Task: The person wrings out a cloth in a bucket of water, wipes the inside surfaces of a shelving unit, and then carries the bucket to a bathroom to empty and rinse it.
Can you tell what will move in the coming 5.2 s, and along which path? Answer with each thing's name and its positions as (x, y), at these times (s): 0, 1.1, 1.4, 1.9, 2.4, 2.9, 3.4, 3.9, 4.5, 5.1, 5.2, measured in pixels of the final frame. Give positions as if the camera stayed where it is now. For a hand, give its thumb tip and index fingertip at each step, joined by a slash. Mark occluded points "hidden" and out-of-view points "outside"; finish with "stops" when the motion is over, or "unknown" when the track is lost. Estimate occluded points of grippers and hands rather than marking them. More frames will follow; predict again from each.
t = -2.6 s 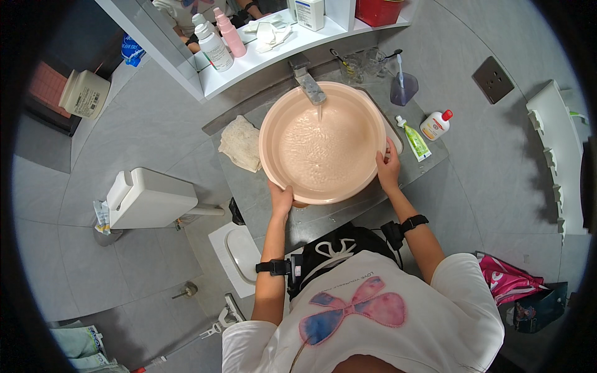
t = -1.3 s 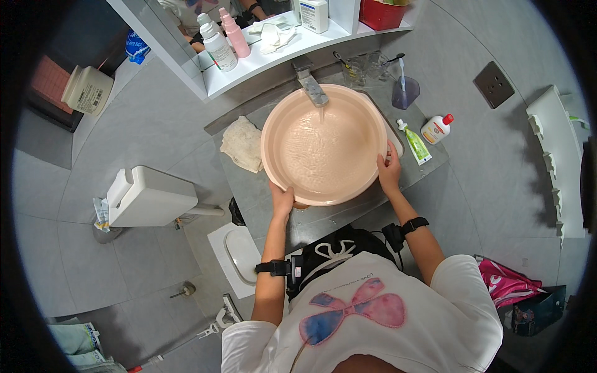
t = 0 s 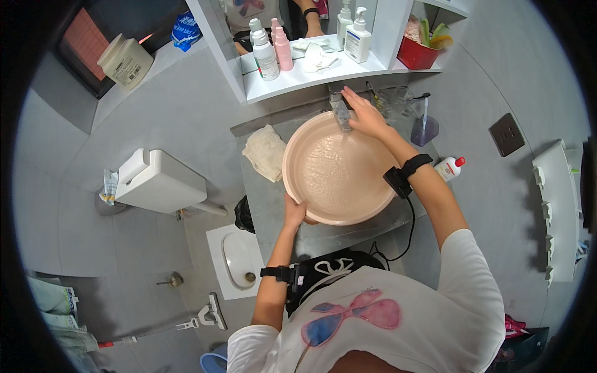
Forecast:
peach plastic basin: (340, 169) (342, 168) (341, 168) (339, 168) (345, 168) (342, 170) (334, 203) (340, 324) outside outside outside
left hand: (304, 201)/(295, 189) (305, 200)/(296, 188) (305, 200)/(296, 187) (304, 201)/(295, 188) (304, 197)/(296, 185) (293, 184)/(286, 167) (276, 202)/(277, 180) (271, 273)/(296, 248) outside outside outside
right hand: (354, 120)/(345, 92) (355, 121)/(346, 92) (355, 121)/(346, 91) (356, 128)/(346, 101) (388, 150)/(389, 141) (394, 158)/(389, 153) (395, 214)/(394, 204) (371, 363)/(385, 355) outside outside outside

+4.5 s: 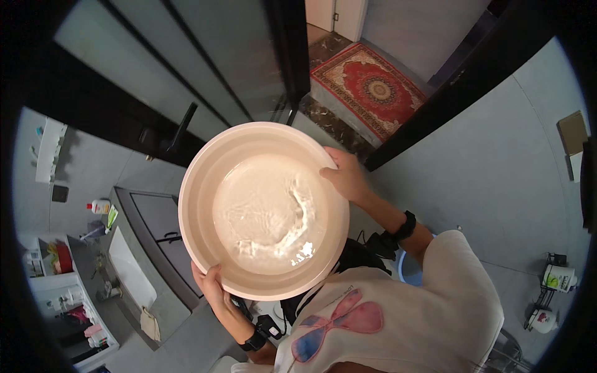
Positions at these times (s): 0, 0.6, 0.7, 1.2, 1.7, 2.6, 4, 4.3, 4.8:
peach plastic basin: (264, 211) (340, 66) (347, 48) (373, 6) outside outside (251, 4) (255, 10) (251, 3)
left hand: (218, 268)/(202, 249) (285, 85)/(282, 70) (295, 62)/(293, 50) (338, 8)/(337, 2) outside outside (240, 12)/(239, 13) (245, 17)/(244, 18) (234, 13)/(232, 16)
right hand: (322, 170)/(315, 152) (398, 73)/(396, 63) (401, 66)/(401, 56) (412, 21)/(411, 17) outside outside (270, 5)/(272, 5) (273, 10)/(275, 10) (268, 6)/(272, 5)

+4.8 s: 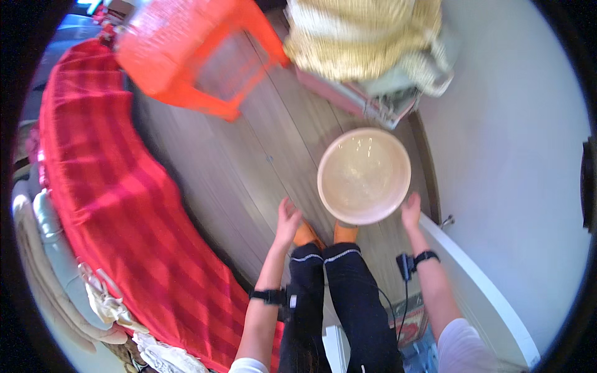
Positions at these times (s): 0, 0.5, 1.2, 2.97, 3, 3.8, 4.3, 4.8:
left hand: (296, 212)/(284, 197) (150, 338)/(140, 313) (35, 229)/(38, 215) unknown
right hand: (399, 203)/(411, 191) (398, 231)/(396, 224) (216, 124)/(219, 132) unknown

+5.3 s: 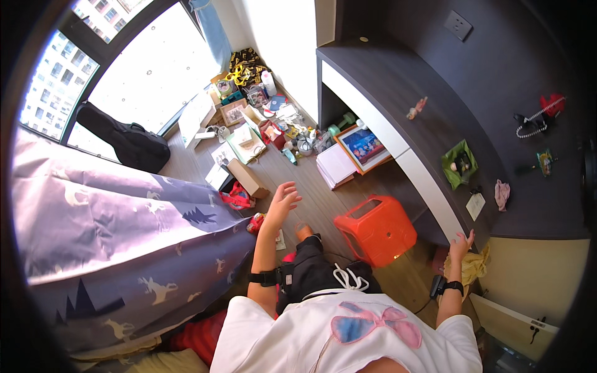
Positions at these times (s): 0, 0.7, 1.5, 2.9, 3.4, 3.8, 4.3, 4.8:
left hand: (293, 192)/(292, 184) (233, 178)/(236, 171) (242, 226)/(245, 219) (216, 240)/(218, 236) (228, 208)/(231, 202) (231, 210)/(233, 203) (243, 195)/(245, 189) (316, 55)/(322, 45)
right hand: (455, 239)/(457, 234) (453, 237)/(457, 233) (399, 275)/(396, 272) (395, 258)/(393, 257) (386, 251)/(384, 250) (439, 215)/(440, 210) unknown

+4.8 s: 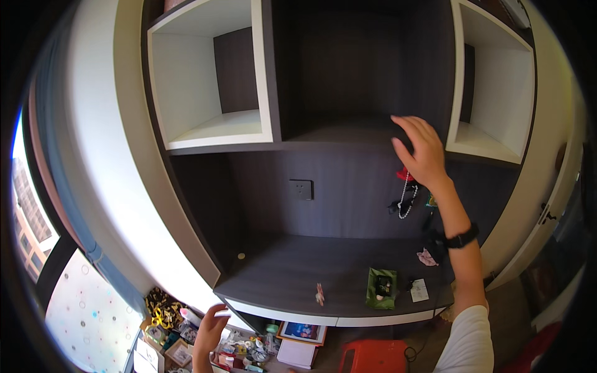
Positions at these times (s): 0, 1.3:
left hand: (228, 321)/(226, 308) (196, 162)/(198, 157)
right hand: (404, 141)/(406, 124) (413, 132)/(409, 129)

